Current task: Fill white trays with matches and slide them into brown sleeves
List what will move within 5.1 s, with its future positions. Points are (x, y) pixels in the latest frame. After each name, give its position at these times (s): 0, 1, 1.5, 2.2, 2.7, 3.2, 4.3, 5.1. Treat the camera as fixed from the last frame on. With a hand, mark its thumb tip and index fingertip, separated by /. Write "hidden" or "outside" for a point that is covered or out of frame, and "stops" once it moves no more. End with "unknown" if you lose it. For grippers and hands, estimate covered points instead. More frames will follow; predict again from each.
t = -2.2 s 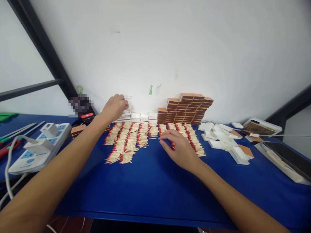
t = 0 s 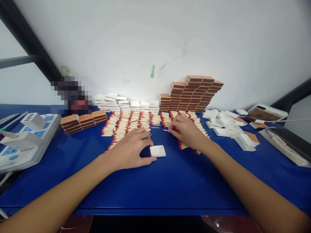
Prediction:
red-tipped match: (167, 128) (160, 139) (158, 151) (158, 151) (158, 151) (158, 151) (158, 151) hidden
red-tipped match: hidden hidden hidden (168, 128) (167, 129) (167, 129) (167, 129) (156, 146)
left hand: (155, 158)/(152, 148) (154, 154)/(153, 146) (155, 153)/(152, 146) (154, 154)/(152, 146) (155, 154)/(152, 146) (155, 154)/(152, 147) (155, 154)/(152, 147) (154, 152)/(151, 146)
right hand: (169, 129)/(171, 132) (164, 138)/(166, 141) (163, 139)/(163, 141) (170, 128)/(171, 130) (168, 129)/(169, 132) (167, 129)/(169, 131) (166, 129)/(169, 131) (157, 144)/(159, 148)

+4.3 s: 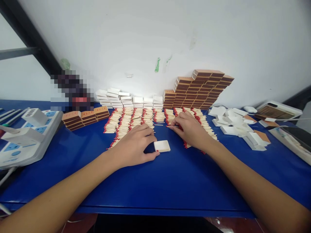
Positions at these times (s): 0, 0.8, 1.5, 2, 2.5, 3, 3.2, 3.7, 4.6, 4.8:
red-tipped match: (171, 126) (160, 144) (162, 146) (162, 146) (162, 146) hidden hidden hidden hidden hidden
red-tipped match: (159, 126) (159, 126) (159, 126) (159, 125) (159, 128) (159, 144) stops
right hand: (170, 126)/(173, 129) (161, 141)/(163, 146) (162, 126)/(160, 123) (161, 127)/(158, 126) (162, 126)/(164, 129) (161, 138)/(163, 143) (161, 138)/(162, 143) (163, 125)/(162, 128) (161, 123)/(161, 125) (162, 123)/(161, 125)

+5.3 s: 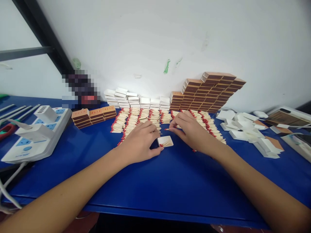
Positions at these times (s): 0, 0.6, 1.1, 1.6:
red-tipped match: (168, 129) (166, 142) (167, 143) hidden
right hand: (171, 128)/(173, 131) (169, 140)/(168, 141) (170, 136)/(169, 138) (168, 125)/(166, 123)

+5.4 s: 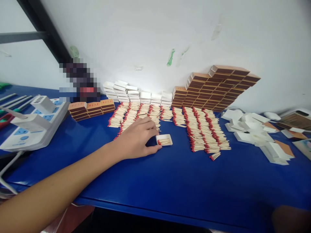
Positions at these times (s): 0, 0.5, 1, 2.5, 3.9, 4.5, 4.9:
red-tipped match: hidden hidden (189, 119) (165, 140) hidden hidden hidden

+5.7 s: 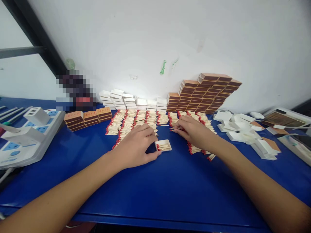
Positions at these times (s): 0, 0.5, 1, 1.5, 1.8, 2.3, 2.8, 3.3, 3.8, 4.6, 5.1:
red-tipped match: (174, 128) (163, 145) hidden hidden hidden hidden hidden hidden hidden hidden hidden
red-tipped match: hidden hidden hidden hidden hidden hidden (172, 128) (172, 129) (162, 144) (163, 145) hidden
right hand: (175, 129)/(178, 133) (167, 139)/(167, 141) (178, 129)/(180, 133) (178, 127)/(180, 130) (176, 127)/(179, 131) (176, 126)/(178, 131) (174, 127)/(175, 131) (171, 128)/(173, 131) (162, 140)/(164, 146) (168, 140)/(168, 143) (179, 127)/(178, 131)

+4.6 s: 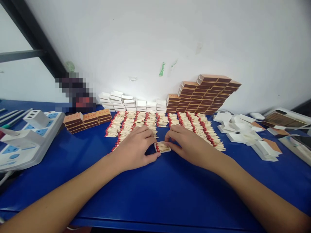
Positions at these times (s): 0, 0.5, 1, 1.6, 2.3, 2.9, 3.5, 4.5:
red-tipped match: hidden hidden (174, 130) (162, 145) (163, 146) hidden hidden hidden
red-tipped match: hidden hidden hidden hidden hidden (164, 129) (162, 127) (162, 144)
right hand: (167, 141)/(168, 144) (178, 128)/(178, 131) (175, 129)/(178, 132) (164, 142)/(166, 146) (166, 137)/(167, 140) (165, 128)/(166, 131) (163, 125)/(165, 129) (165, 143)/(166, 146)

